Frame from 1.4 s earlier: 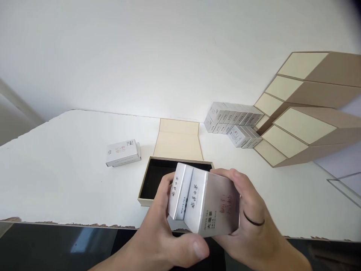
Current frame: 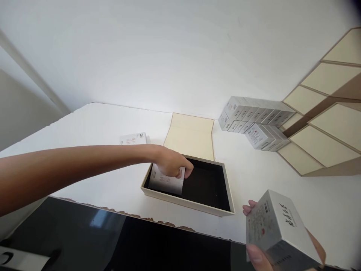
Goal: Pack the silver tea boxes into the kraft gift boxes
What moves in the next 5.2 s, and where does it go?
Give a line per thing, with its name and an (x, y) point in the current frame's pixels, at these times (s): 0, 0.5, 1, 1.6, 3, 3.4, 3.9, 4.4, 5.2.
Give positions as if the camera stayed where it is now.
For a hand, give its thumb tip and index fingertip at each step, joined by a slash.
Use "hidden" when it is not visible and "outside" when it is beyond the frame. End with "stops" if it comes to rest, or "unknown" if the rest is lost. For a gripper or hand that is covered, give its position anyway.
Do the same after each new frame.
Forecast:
silver tea box: (134, 139) (134, 139) (134, 139) (134, 139) (178, 150) (217, 193) (210, 193) stops
silver tea box: (147, 140) (147, 140) (147, 140) (147, 140) (147, 140) (147, 140) (142, 148) (161, 139) (208, 182)
silver tea box: (167, 179) (162, 176) (153, 170) hidden hidden hidden hidden hidden hidden
silver tea box: hidden (262, 225) (205, 186) (168, 181) stops
left hand: (175, 173)/(185, 181) (205, 206)/(203, 181) (207, 162)/(196, 154) (176, 209)/(192, 167) (178, 171)/(174, 141) (238, 235)/(225, 183) (141, 159)/(139, 140) (161, 157)/(153, 130) (194, 194)/(203, 164)

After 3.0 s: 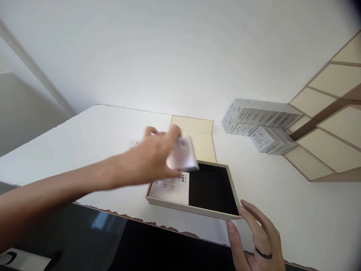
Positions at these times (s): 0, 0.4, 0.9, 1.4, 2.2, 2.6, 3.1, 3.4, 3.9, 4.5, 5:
silver tea box: (182, 154) (223, 199) (215, 198) (215, 198) (215, 198) (215, 198) (215, 198) (215, 198) (215, 198) (215, 198) hidden
silver tea box: (136, 144) (136, 144) (145, 150) (165, 142) (213, 188) (225, 192) (240, 198) (297, 190) (297, 194) (227, 174) (223, 195)
left hand: (182, 175)/(178, 144) (246, 244)/(230, 188) (144, 162)/(143, 142) (165, 160)/(156, 133) (199, 199)/(208, 168) (214, 213)/(222, 167) (244, 218)/(246, 195) (223, 217)/(225, 174) (190, 204)/(190, 183) (220, 199)/(229, 173) (216, 198)/(222, 185)
right hand: (232, 225)/(237, 208) (244, 234)/(255, 217) (240, 225)/(244, 209) (242, 226)/(246, 210) (274, 252)/(343, 214) (218, 226)/(274, 187) (235, 220)/(257, 203) (300, 201)/(322, 187) (300, 204)/(319, 195) (266, 218)/(270, 193) (277, 236)/(271, 217)

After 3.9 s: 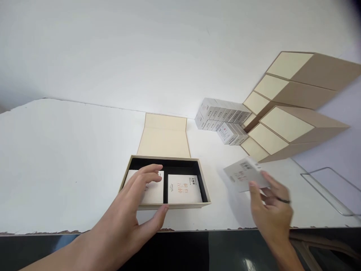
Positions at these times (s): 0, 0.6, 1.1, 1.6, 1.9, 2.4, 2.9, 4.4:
silver tea box: (245, 174) (194, 166) (192, 186) (189, 187) (186, 187) (181, 188) stops
left hand: (161, 201)/(161, 180) (189, 190)/(196, 166) (186, 190)/(192, 177) (193, 195)/(189, 180) (180, 197)/(172, 169) (170, 224)/(175, 174) (150, 218)/(166, 186) (148, 124)/(144, 123)
right hand: (247, 181)/(258, 172) (223, 198)/(226, 177) (231, 210)/(228, 196) (225, 211)/(220, 198) (225, 211)/(221, 199) (183, 210)/(176, 190) (181, 210)/(177, 196) (179, 215)/(173, 192)

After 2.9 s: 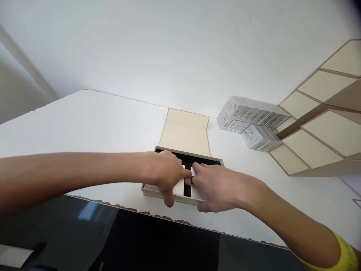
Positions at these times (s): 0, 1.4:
left hand: (172, 208)/(187, 181) (171, 119)/(166, 118)

